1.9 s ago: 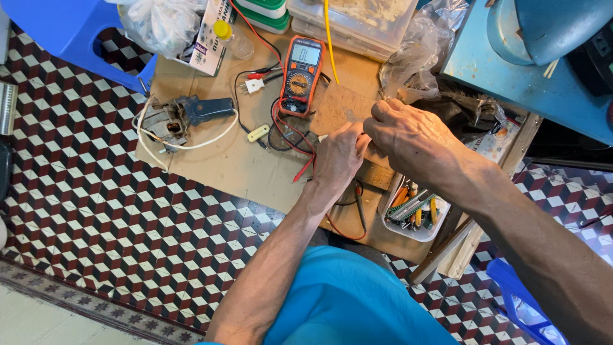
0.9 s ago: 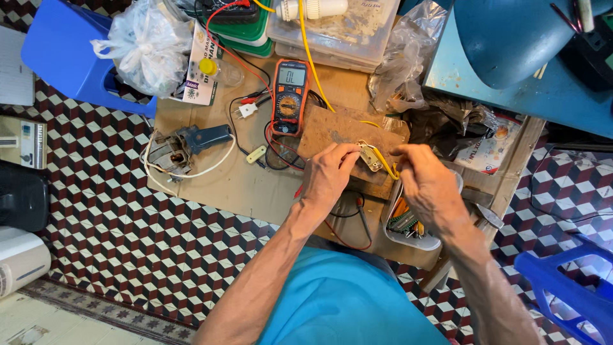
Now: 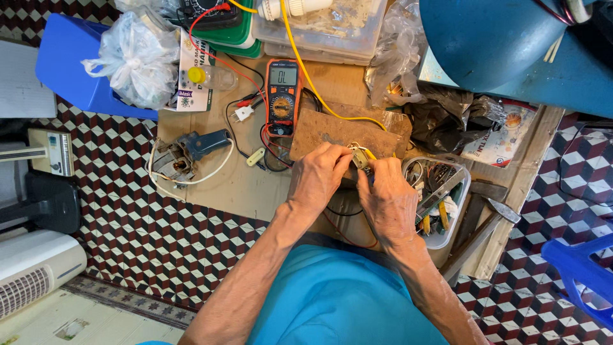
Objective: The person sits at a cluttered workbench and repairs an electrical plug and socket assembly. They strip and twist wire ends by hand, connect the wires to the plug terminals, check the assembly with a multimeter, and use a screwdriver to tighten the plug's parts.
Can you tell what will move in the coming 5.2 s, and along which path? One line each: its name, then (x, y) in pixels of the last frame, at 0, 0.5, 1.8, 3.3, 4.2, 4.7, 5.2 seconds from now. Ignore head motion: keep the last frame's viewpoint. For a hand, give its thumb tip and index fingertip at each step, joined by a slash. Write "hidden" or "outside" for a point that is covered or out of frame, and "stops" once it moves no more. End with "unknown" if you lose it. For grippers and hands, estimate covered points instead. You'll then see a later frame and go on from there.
left hand: (347, 156)/(345, 152) (349, 158)/(344, 157) (346, 158)/(343, 153) (340, 162)/(342, 153) (348, 158)/(344, 148) (349, 156)/(350, 146) (354, 159)/(354, 138)

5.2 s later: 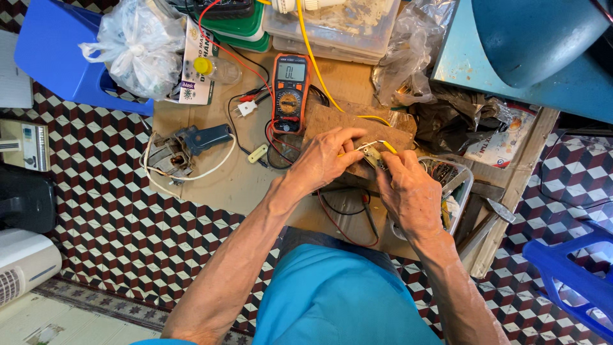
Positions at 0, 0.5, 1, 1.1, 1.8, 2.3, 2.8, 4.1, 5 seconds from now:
yellow cord with inline switch and white plug: (374, 156) (378, 156) (388, 159) (385, 158) (382, 155) (389, 161) (396, 161) (421, 129) (430, 132)
blue-handled screwdriver: hidden hidden (410, 182) (409, 181) (402, 175) (416, 181) (425, 182) (450, 158) (449, 166)
left hand: (361, 157)/(362, 137) (373, 162)/(371, 143) (378, 162)/(380, 143) (375, 163)/(377, 144) (373, 160)/(380, 140) (377, 165)/(379, 152) (376, 160)/(378, 135) (410, 145)/(420, 119) (413, 142)/(425, 123)
right hand: (378, 172)/(382, 154) (385, 173)/(390, 152) (390, 171)/(401, 154) (389, 171)/(399, 155) (384, 167)/(396, 153) (394, 174)/(404, 158) (402, 175)/(409, 163) (424, 143)/(433, 131) (427, 150)/(436, 136)

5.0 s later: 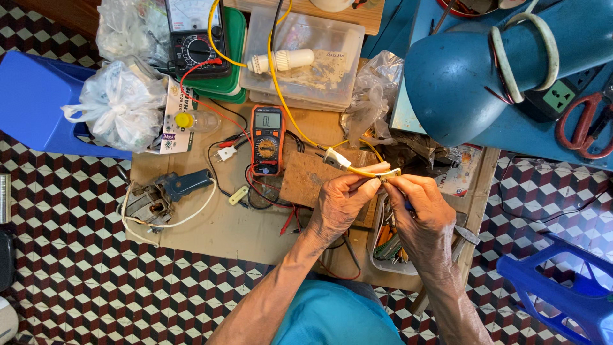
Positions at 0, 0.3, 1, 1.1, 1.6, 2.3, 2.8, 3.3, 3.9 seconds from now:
yellow cord with inline switch and white plug: (389, 174) (392, 177) (396, 176) (397, 176) (396, 177) (373, 176) (372, 176) (371, 177) (370, 182)
blue-handled screwdriver: (407, 203) (409, 207) (418, 211) (418, 211) (425, 210) (418, 186) (415, 187) (419, 187) (419, 197)
left hand: (377, 182)/(385, 166) (380, 188)/(388, 168) (384, 191)/(389, 169) (384, 190)/(390, 170) (382, 187)/(387, 168) (353, 178)/(365, 166) (355, 180)/(365, 165) (367, 192)/(367, 169) (365, 196)/(366, 174)
right hand: (388, 190)/(394, 178) (392, 190)/(398, 181) (400, 191)/(399, 187) (399, 192)/(399, 186) (404, 194)/(408, 183) (425, 178)/(436, 168) (422, 179)/(434, 168) (432, 183)/(437, 175) (435, 191)/(439, 176)

